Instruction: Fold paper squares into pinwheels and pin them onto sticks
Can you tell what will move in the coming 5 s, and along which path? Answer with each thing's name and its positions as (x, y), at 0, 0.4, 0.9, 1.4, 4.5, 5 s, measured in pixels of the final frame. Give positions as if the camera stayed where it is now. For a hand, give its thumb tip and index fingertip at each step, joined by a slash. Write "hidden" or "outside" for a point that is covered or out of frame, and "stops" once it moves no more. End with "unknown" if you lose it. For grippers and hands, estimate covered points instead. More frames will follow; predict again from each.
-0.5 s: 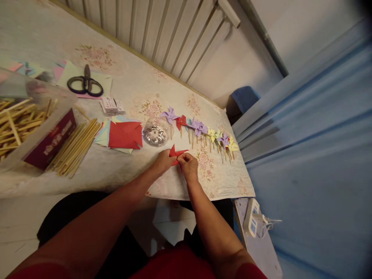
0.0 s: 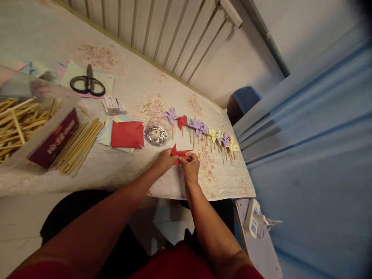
wooden stick: hidden hidden hidden hidden (103, 195) (190, 179)
right hand: (179, 157)/(185, 157) (179, 157)/(184, 161) (180, 159)/(184, 162) (180, 160)/(184, 164) (107, 196)/(97, 198) (193, 170)/(197, 171)

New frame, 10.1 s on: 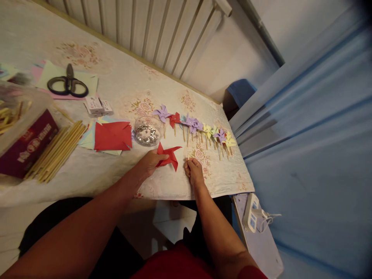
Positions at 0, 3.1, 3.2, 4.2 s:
red paper pinwheel: (168, 157) (158, 164) stops
left hand: (170, 157)/(169, 155) (161, 166)/(158, 160) stops

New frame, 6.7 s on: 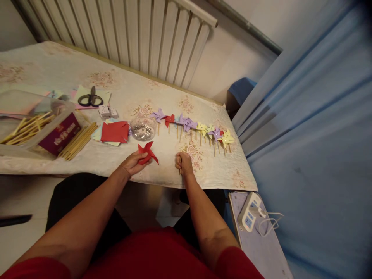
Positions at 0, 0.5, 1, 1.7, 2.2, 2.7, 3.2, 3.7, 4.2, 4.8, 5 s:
red paper pinwheel: (147, 153) (147, 154) (147, 154) (147, 154) (147, 154) (147, 154) (151, 153) (160, 150) (160, 149) (153, 149) (152, 149)
wooden stick: (180, 164) (179, 164) (179, 164) (179, 164) (180, 164) (180, 164) (180, 163) (179, 163) (171, 159) (159, 154) (156, 153)
left hand: (149, 155)/(147, 151) (149, 155)/(147, 151) (149, 155)/(147, 150) (149, 155)/(147, 150) (149, 155)/(147, 151) (149, 155)/(148, 151) (152, 155)/(151, 150) (162, 150)/(162, 147) (161, 151)/(164, 148) (153, 148)/(153, 149) (152, 148)/(152, 149)
right hand: (179, 154)/(179, 155) (179, 153)/(178, 155) (179, 155)/(178, 155) (179, 154)/(178, 155) (178, 154)/(178, 155) (178, 154)/(178, 155) (178, 153)/(178, 154) (179, 153)/(178, 155) (171, 154)/(170, 151) (158, 149)/(159, 154) (154, 147)/(156, 154)

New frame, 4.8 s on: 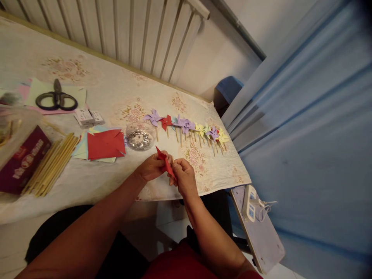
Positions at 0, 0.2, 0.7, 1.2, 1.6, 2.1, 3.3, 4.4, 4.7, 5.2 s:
red paper pinwheel: (166, 163) (165, 163) (165, 163) (166, 164) (166, 164) (167, 163) (167, 162) (162, 151) (166, 149) (167, 150)
left hand: (168, 162)/(165, 162) (168, 162)/(164, 162) (167, 161)/(163, 163) (168, 163)/(164, 162) (169, 163)/(165, 162) (170, 163)/(167, 162) (171, 162)/(167, 160) (161, 148)/(159, 149) (160, 146)/(162, 153) (166, 156)/(163, 158)
right hand: (172, 162)/(173, 167) (169, 161)/(170, 168) (167, 161)/(169, 168) (168, 162)/(169, 168) (168, 162)/(170, 169) (169, 163)/(171, 170) (170, 164)/(170, 171) (171, 172)/(172, 175) stops

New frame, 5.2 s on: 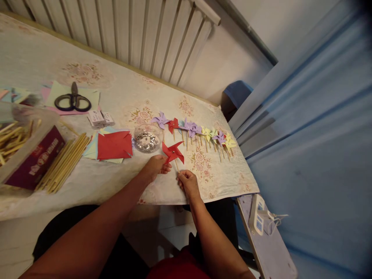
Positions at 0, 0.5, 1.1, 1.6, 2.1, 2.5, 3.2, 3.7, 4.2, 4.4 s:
red paper pinwheel: (173, 153) (173, 152) (174, 152) (175, 152) (174, 152) (173, 152) (174, 152) (174, 152) (178, 147) (180, 141)
wooden stick: (177, 167) (178, 167) (178, 167) (177, 167) (177, 169) (176, 169) (177, 169) (176, 169) (177, 164) (178, 157)
left hand: (172, 159)/(168, 161) (170, 156)/(167, 160) (172, 158)/(168, 161) (175, 162)/(171, 164) (178, 164)/(173, 167) (178, 164)/(174, 168) (176, 166)/(172, 168) stops
right hand: (178, 173)/(178, 178) (178, 173)/(179, 177) (178, 173)/(179, 178) (177, 174)/(178, 178) (176, 174)/(176, 177) (175, 175)/(176, 177) (176, 175)/(176, 177) (175, 174)/(176, 177) (177, 167)/(177, 171) (178, 160)/(178, 163)

